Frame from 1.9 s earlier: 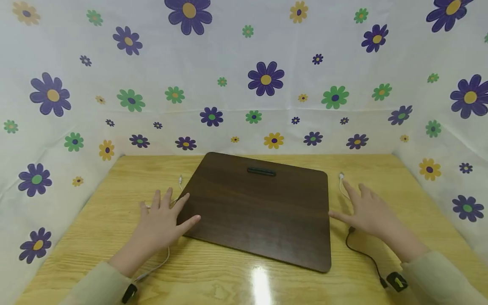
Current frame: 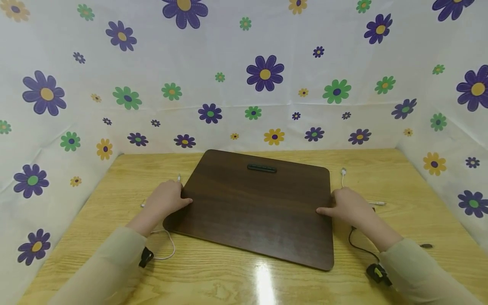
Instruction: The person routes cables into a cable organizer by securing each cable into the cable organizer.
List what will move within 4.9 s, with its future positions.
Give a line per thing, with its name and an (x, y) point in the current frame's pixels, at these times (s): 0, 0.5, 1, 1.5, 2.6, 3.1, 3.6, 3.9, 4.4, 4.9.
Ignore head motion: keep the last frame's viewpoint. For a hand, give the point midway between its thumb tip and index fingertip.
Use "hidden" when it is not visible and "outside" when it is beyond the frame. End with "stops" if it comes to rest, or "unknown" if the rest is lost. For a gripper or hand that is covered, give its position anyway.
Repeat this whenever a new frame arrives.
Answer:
left hand: (182, 197) (182, 197) (183, 199) (182, 201) (180, 202) (181, 205) (181, 205) (181, 203) (176, 200) (166, 206)
right hand: (312, 207) (315, 207) (316, 198) (318, 192) (319, 187) (319, 185) (320, 185) (320, 183) (314, 176) (286, 173)

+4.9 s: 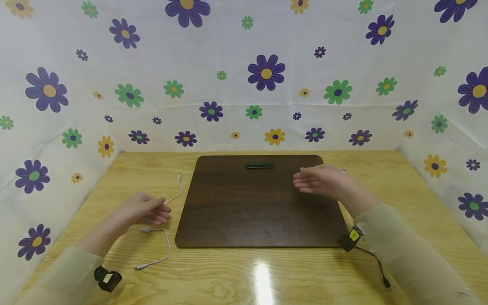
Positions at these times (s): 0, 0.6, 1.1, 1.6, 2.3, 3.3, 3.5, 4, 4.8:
left hand: (166, 204) (157, 213) (151, 222) (149, 234) (149, 245) (155, 252) (155, 256) (156, 259) (162, 264)
right hand: (286, 173) (251, 175) (224, 181) (201, 201) (176, 219) (165, 230) stops

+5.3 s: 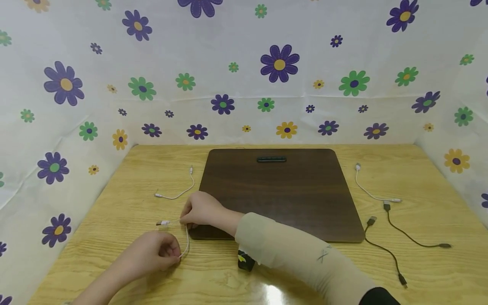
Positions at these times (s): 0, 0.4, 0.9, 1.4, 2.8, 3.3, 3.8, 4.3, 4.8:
short white USB cable: (188, 236) (190, 231) (195, 223) (206, 212) (236, 187) (243, 183) (250, 179) (254, 178) (256, 178)
left hand: (176, 253) (179, 249) (185, 240) (195, 226) (222, 197) (229, 192) (235, 188) (239, 188) (242, 186)
right hand: (178, 217) (186, 208) (193, 200) (207, 188) (238, 167) (246, 164) (252, 162) (255, 161) (257, 161)

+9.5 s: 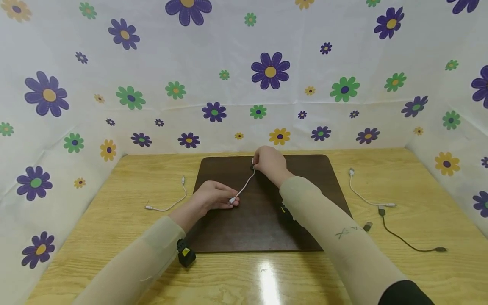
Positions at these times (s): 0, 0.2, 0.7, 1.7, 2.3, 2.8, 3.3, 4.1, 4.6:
left hand: (231, 192) (229, 192) (225, 192) (206, 194) (203, 195) (201, 196) (191, 196) (171, 196) (159, 198)
right hand: (247, 166) (247, 165) (249, 164) (250, 161) (248, 164) (247, 166) (244, 163) (211, 172) (196, 180)

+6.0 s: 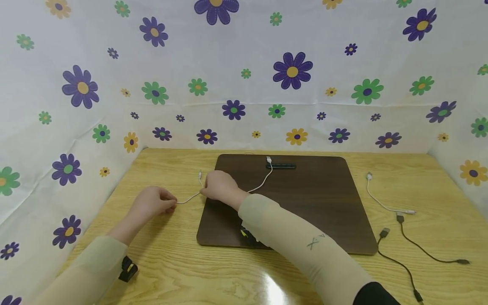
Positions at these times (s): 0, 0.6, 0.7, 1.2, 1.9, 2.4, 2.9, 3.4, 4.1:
short white USB cable: (191, 197) (193, 198) (193, 198) (195, 199) (202, 199) (205, 195) (210, 192) (223, 185) (238, 180)
left hand: (173, 201) (177, 203) (177, 202) (181, 202) (190, 203) (192, 203) (198, 201) (210, 195) (227, 190)
right hand: (202, 190) (201, 192) (201, 192) (195, 189) (197, 182) (201, 181) (209, 177) (223, 170) (239, 163)

